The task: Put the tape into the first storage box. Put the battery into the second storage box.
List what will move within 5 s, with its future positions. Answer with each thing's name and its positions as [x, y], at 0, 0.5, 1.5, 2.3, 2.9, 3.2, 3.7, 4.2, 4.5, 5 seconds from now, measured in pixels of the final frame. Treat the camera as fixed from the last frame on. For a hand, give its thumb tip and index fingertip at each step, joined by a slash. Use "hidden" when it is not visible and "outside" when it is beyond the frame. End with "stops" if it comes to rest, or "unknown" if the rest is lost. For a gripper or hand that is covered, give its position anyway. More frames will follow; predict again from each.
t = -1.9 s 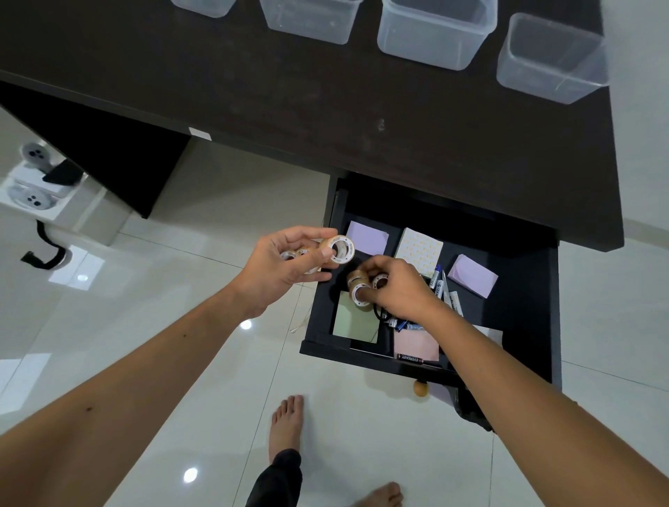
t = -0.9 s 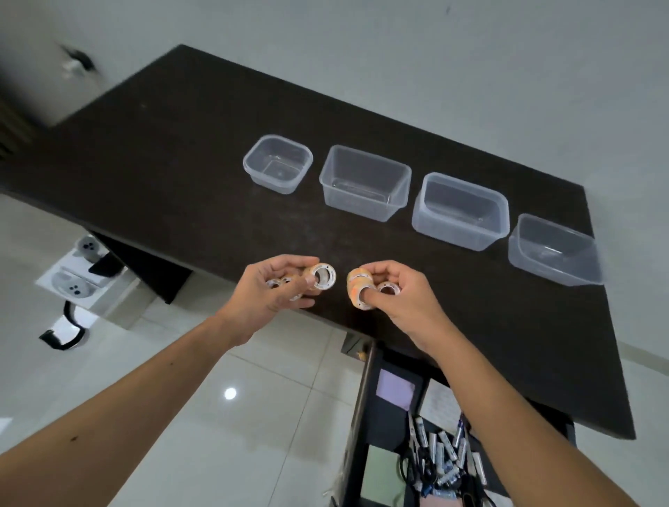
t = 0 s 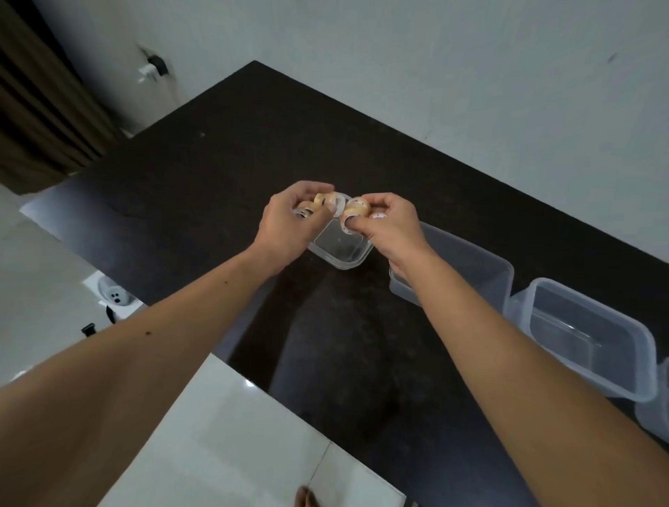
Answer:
bunch of small tape rolls: [322, 204] [332, 237] [332, 237] hidden hidden hidden hidden hidden hidden hidden
bunch of small tape rolls: [359, 213] [351, 244] [351, 244] hidden hidden hidden hidden hidden hidden hidden
left hand: [336, 205]/[334, 191] [356, 210]/[341, 195] outside/[412, 501] outside outside outside outside outside outside outside
right hand: [343, 223]/[358, 201] [349, 218]/[359, 193] outside outside outside outside outside outside outside outside

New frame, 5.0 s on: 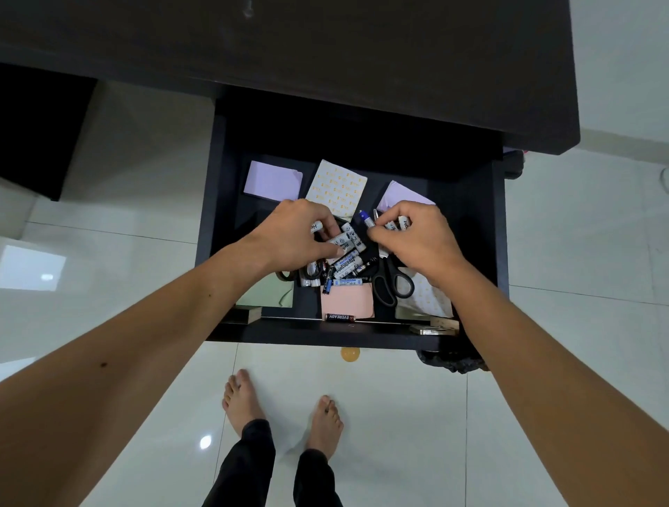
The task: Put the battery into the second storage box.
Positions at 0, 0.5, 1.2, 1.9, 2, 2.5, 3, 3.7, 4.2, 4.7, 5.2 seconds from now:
handful of mostly white batteries: [318, 227] [316, 226] [317, 233] [303, 223] [302, 224] [305, 237] [318, 238] [320, 240] [317, 244] [315, 239] [314, 228]
handful of white, blue and black batteries: [395, 223] [386, 224] [381, 235] [384, 246] [389, 243] [374, 255] [401, 246] [395, 257] [397, 246] [399, 240] [375, 268]
left hand: [342, 251]/[334, 239] [330, 235]/[333, 231] [340, 247]/[338, 246] [328, 225]/[346, 217] [331, 230]/[340, 228] [332, 275]/[322, 257] [341, 258]/[356, 233] [350, 249]/[335, 238] [338, 259]/[332, 249] [340, 246]/[334, 242] [334, 229]/[356, 216]
right hand: [370, 229]/[377, 227] [368, 233]/[365, 224] [348, 252]/[357, 234] [377, 245]/[358, 237] [367, 244]/[371, 243] [351, 279]/[351, 262] [387, 250]/[371, 245] [371, 270]/[361, 254] [373, 254]/[375, 249] [374, 249]/[369, 245] [346, 296]/[351, 281]

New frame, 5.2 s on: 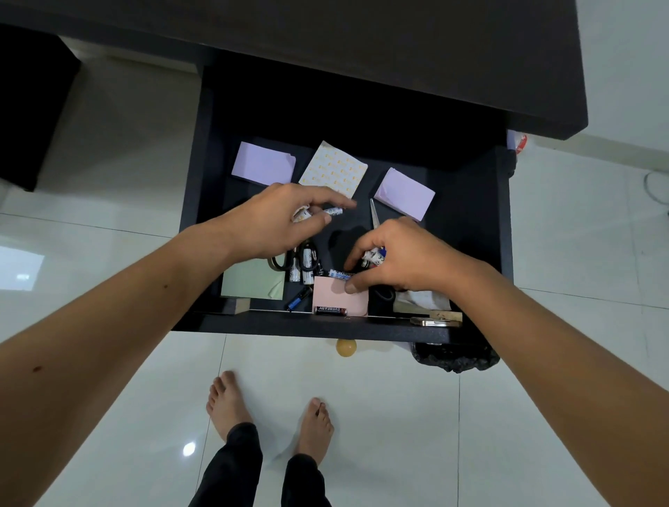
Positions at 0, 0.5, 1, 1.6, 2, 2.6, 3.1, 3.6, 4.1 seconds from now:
handful of mostly white batteries: [308, 213] [307, 221] [295, 234] [293, 228] [294, 252] [295, 247] [286, 237] stops
handful of white, blue and black batteries: [373, 256] [384, 248] [372, 256] [370, 253] [374, 246] [384, 235] [376, 233] [366, 242] [364, 243]
left hand: [330, 214]/[354, 201] [341, 242]/[324, 230] [312, 276]/[314, 254] [311, 250]/[314, 235] [310, 277]/[331, 240] [315, 280]/[308, 255] [314, 268]/[292, 248] [319, 243]/[340, 232] [318, 258]/[309, 241]
right hand: [342, 286]/[347, 271] [366, 264]/[350, 250] [347, 274]/[349, 263] [355, 265]/[352, 256] [355, 262]/[356, 252] [356, 248]/[345, 231] [358, 256]/[358, 247] [345, 258]/[345, 251] [339, 262]/[326, 246]

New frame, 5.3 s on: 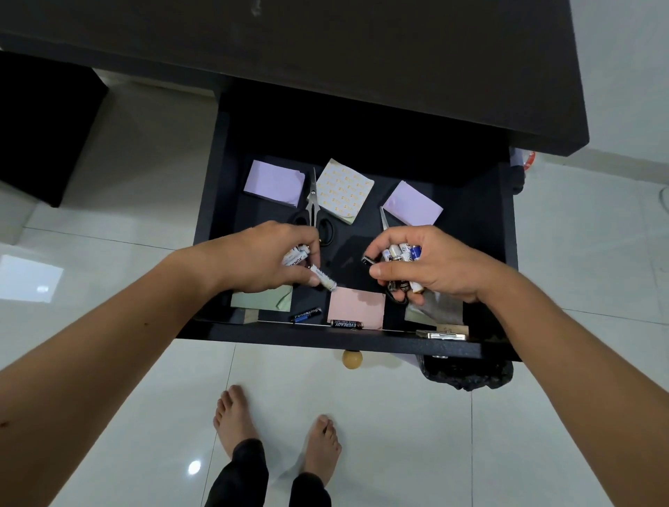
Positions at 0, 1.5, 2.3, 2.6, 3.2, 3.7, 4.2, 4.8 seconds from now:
handful of mostly white batteries: [298, 257] [309, 291] [303, 267] [279, 241] [264, 218] [269, 222] [265, 216] [261, 205]
handful of white, blue and black batteries: [400, 261] [385, 283] [392, 258] [355, 243] [351, 224] [342, 232] [352, 235] [410, 241]
left hand: [320, 280]/[317, 268] [321, 314]/[318, 294] [327, 284]/[321, 275] [305, 254]/[298, 246] [288, 231]/[286, 215] [292, 234]/[292, 218] [291, 226]/[291, 208] [296, 212]/[303, 205]
right hand: [373, 273]/[368, 262] [361, 311]/[345, 297] [367, 285]/[370, 272] [328, 260]/[316, 250] [325, 232]/[315, 218] [310, 245]/[311, 229] [320, 254]/[328, 247] [382, 229]/[356, 218]

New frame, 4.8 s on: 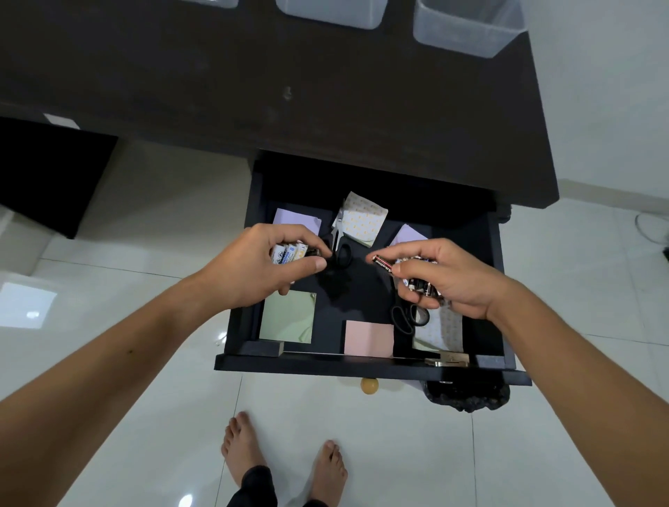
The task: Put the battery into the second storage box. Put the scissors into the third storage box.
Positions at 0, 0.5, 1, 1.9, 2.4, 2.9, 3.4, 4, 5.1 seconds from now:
handful of mostly white batteries: [291, 253] [231, 168] [122, 106] outside outside stops
handful of white, blue and black batteries: [416, 280] [381, 211] [255, 113] outside outside stops
large black-handled scissors: [405, 307] [405, 307] [405, 307] [405, 307] [405, 307] [405, 307] [405, 307] [405, 307] [414, 276]
left hand: [324, 262]/[330, 256] [258, 161]/[260, 158] [144, 83]/[149, 77] outside outside outside [224, 75]/[224, 46] [339, 258]/[332, 227] [338, 258]/[333, 252]
right hand: [393, 272]/[371, 262] [345, 179]/[333, 183] [183, 72]/[178, 76] outside outside outside [313, 75]/[308, 50] [399, 289]/[404, 268] [416, 285]/[414, 274]

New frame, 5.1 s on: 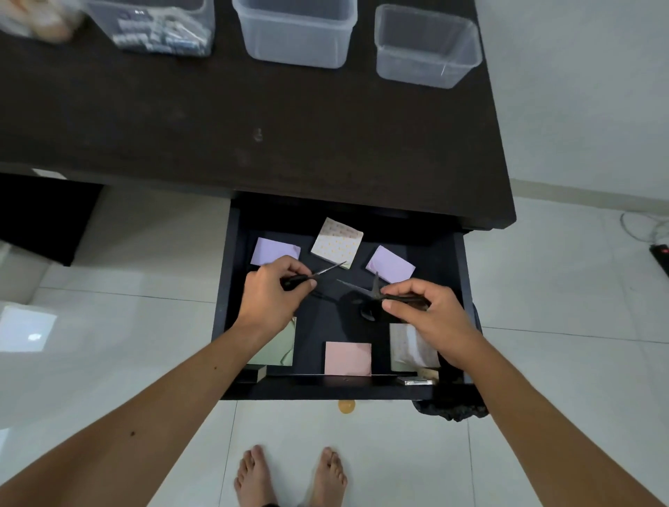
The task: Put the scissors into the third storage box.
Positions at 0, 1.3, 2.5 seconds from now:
small black-handled scissors: [306, 277] outside outside
large black-handled scissors: [385, 297] outside [307, 1]
left hand: [313, 282]/[308, 278] outside outside
right hand: [387, 306]/[384, 296] outside outside

